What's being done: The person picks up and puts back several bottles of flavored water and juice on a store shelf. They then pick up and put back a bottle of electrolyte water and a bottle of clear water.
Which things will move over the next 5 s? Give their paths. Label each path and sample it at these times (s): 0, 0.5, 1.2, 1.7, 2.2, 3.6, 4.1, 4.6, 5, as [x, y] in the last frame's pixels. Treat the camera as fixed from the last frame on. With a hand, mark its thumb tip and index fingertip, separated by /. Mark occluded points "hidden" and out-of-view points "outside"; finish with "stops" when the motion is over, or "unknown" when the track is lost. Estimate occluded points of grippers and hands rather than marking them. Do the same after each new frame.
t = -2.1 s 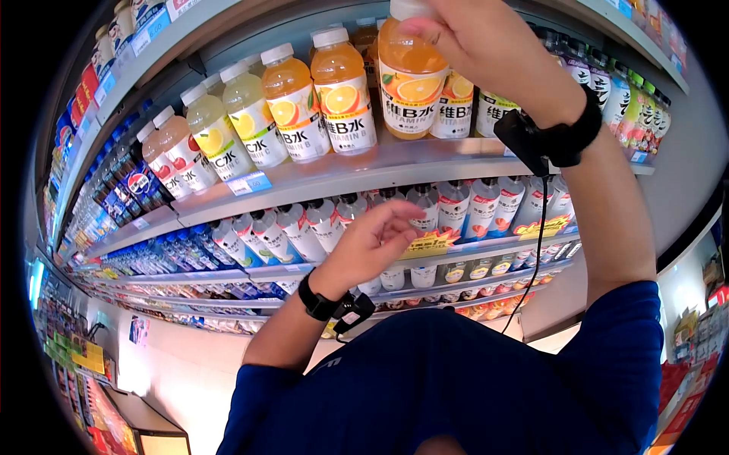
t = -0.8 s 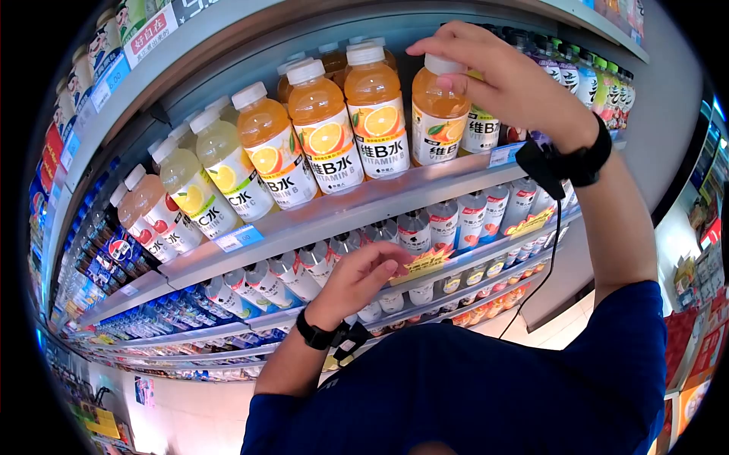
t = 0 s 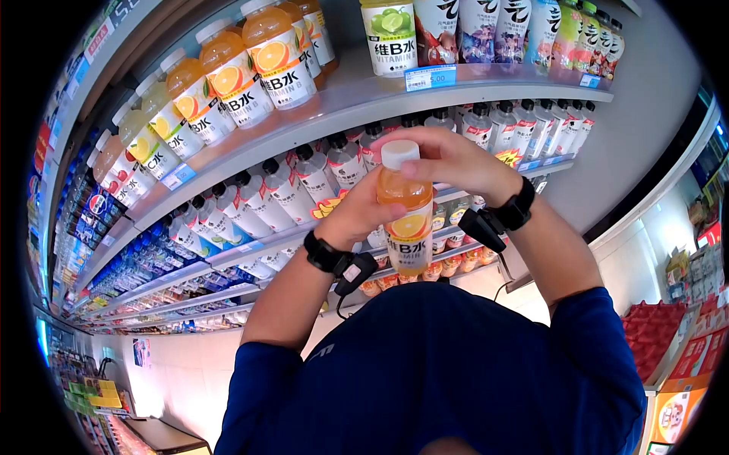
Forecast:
orange vitamin water bottle: [407, 210] [420, 207] [429, 223] [431, 220] [418, 163] [327, 35] stops
lime vitamin water bottle: [390, 25] [390, 25] [390, 25] [390, 25] [390, 25] [390, 25] [375, 28] [461, 183] [446, 190]
left hand: [405, 205]/[421, 166] [442, 230]/[434, 180] [428, 247]/[461, 196] [442, 243]/[451, 189] [419, 194]/[408, 144] [275, 212]/[287, 209] [321, 197]/[328, 194] [462, 183]/[465, 148] [473, 195]/[459, 170]
right hand: [397, 169]/[377, 148] [400, 171]/[420, 142] [429, 161]/[402, 151] [411, 166]/[402, 156] [419, 123]/[408, 90] outside [349, 1]/outside [466, 119]/[468, 103] [460, 138]/[453, 131]

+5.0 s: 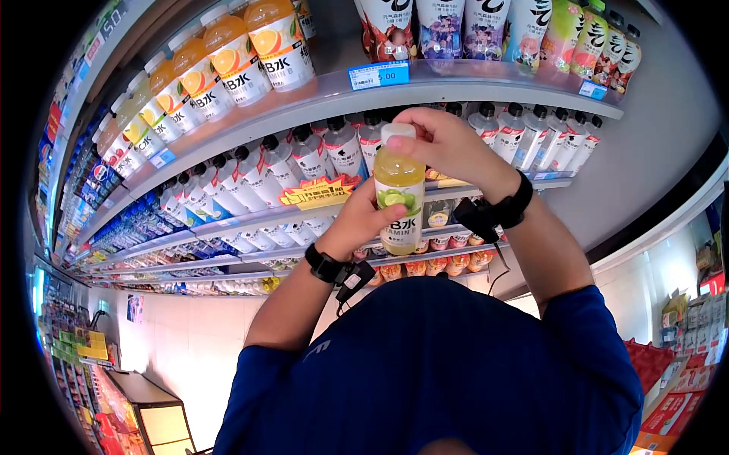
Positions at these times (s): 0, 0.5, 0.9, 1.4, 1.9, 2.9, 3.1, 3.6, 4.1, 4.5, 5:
lime vitamin water bottle: [399, 193] [394, 187] [402, 200] [394, 190] outside [331, 27] [322, 25] [325, 25] [325, 25] [325, 25] hidden
left hand: [406, 204]/[405, 175] [418, 201]/[405, 158] [426, 231]/[415, 174] [412, 228]/[400, 163] [268, 153]/[262, 131] [241, 233]/[247, 228] [247, 236]/[252, 239] [310, 245]/[305, 259] [442, 320]/[439, 326] [425, 341]/[426, 349] [314, 328]/[320, 336]
right hand: [392, 142]/[395, 134] [384, 149]/[396, 126] [377, 168]/[395, 141] [386, 192]/[383, 147] outside outside outside [468, 276]/[475, 299] [571, 369]/[572, 370] [559, 368]/[562, 365] [478, 355]/[481, 352]

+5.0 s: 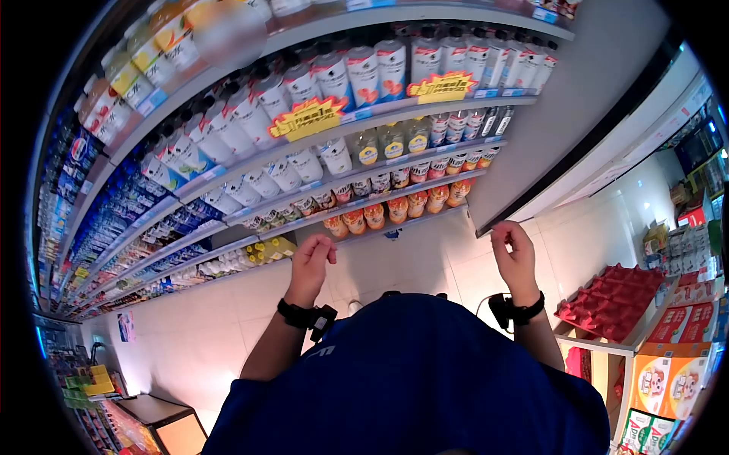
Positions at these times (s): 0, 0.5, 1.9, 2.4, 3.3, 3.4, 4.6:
clear bottle with yellow cap: [366, 148] [366, 148] [359, 150] [352, 187] [333, 195] [328, 191] [343, 173]
left hand: [325, 236]/[333, 245] [266, 236]/[271, 243] [334, 199]/[325, 181] [346, 206]/[346, 169] [311, 208]/[324, 183] [312, 198]/[325, 171] [345, 197]/[337, 153]
right hand: [494, 230]/[495, 227] [390, 208]/[390, 199] [364, 151]/[363, 131] [339, 171]/[343, 148] [315, 166]/[320, 151] [312, 174]/[327, 150] [342, 174]/[336, 159]

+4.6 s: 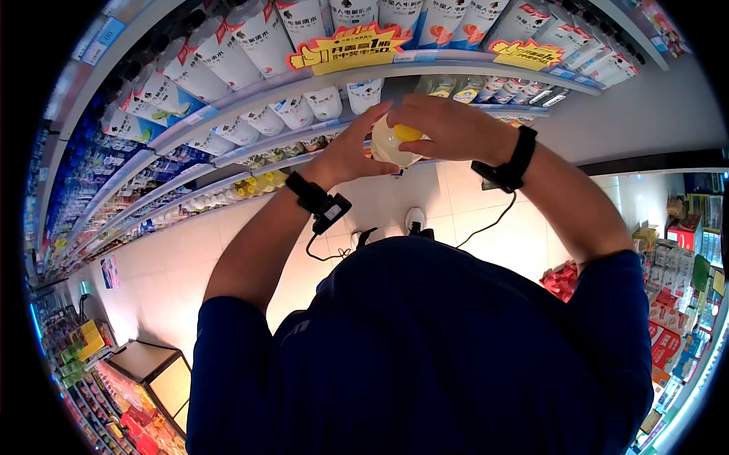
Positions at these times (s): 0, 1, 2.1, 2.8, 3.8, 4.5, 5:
clear bottle with yellow cap: [398, 138] [405, 94] stops
clear bottle with yellow cap: [440, 86] hidden [435, 91] [449, 116] [380, 128] [380, 128] [385, 142]
left hand: [398, 171]/[390, 105] [417, 103]/[396, 90] [402, 127]/[394, 114] [448, 143]/[438, 101] [388, 127]/[383, 113] [389, 126]/[371, 105] [395, 146]/[375, 109]
right hand: [405, 146]/[400, 123] [420, 99]/[422, 83] [442, 76]/[447, 70] [466, 116]/[469, 86] [378, 154]/[398, 114] [387, 150]/[400, 123] [401, 154]/[389, 134]

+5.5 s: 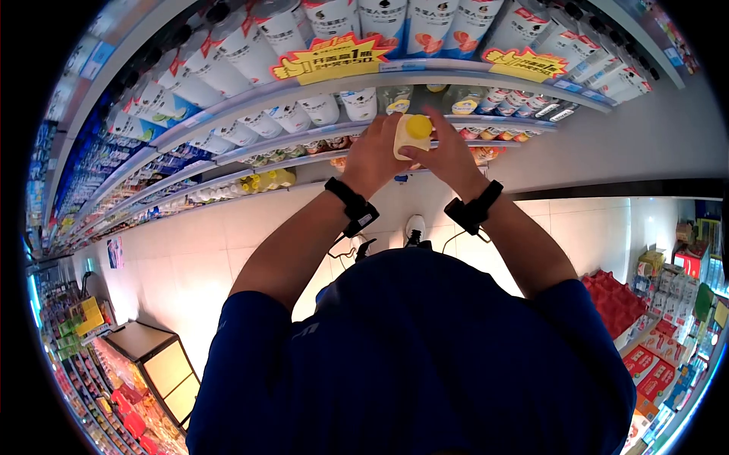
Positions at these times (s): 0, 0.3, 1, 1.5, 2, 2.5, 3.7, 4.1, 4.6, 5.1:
clear bottle with yellow cap: [411, 136] [429, 147] [451, 134] [445, 108] [440, 99] [441, 101] [433, 100] stops
left hand: [412, 160]/[400, 112] [432, 166]/[428, 114] [466, 157]/[454, 117] [451, 126]/[451, 87] [437, 109]/[435, 86] [438, 107]/[437, 86] [406, 147]/[414, 146] [478, 134]/[480, 130] [514, 113]/[507, 90] [513, 95]/[500, 79]
right hand: [400, 154]/[417, 106] [443, 176]/[433, 119] [443, 153]/[455, 121] [444, 127]/[463, 100] [434, 109]/[454, 91] [434, 104]/[446, 88] [525, 187]/[528, 175] [558, 151]/[556, 141] [537, 111]/[537, 100] [537, 124]/[537, 113]

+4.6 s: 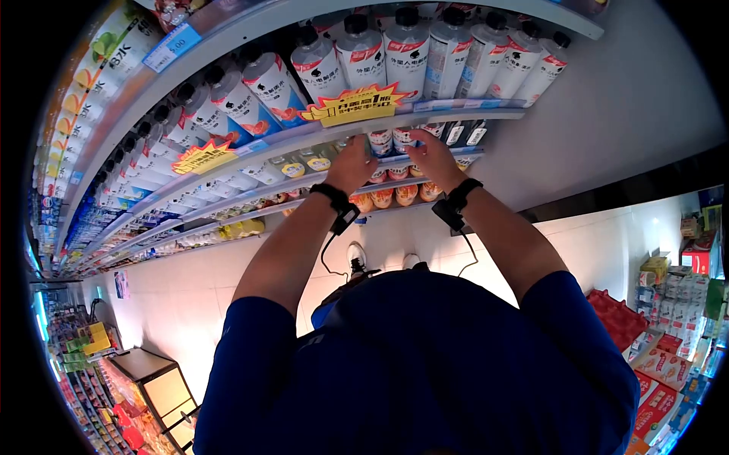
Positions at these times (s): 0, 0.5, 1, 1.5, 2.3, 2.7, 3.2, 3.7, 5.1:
electrolyte water bottle with black cap: [379, 141] [383, 143] [386, 159] [387, 163] [391, 168] [400, 184] [386, 159] [385, 150] [411, 146]
left hand: [375, 156]/[368, 133] [395, 132]/[381, 119] [384, 170]/[380, 131] [409, 175]/[397, 154] [402, 166]/[388, 145] [400, 168]/[393, 148] [394, 174]/[386, 138] [385, 160]/[386, 130] [411, 157]/[414, 138]
right hand: [405, 146]/[410, 132] [415, 159]/[419, 145] [389, 176]/[389, 136] [390, 192]/[400, 161] [390, 202]/[399, 168] [407, 206]/[391, 187] [386, 183]/[387, 155] [383, 160]/[394, 136] [430, 179]/[439, 162]

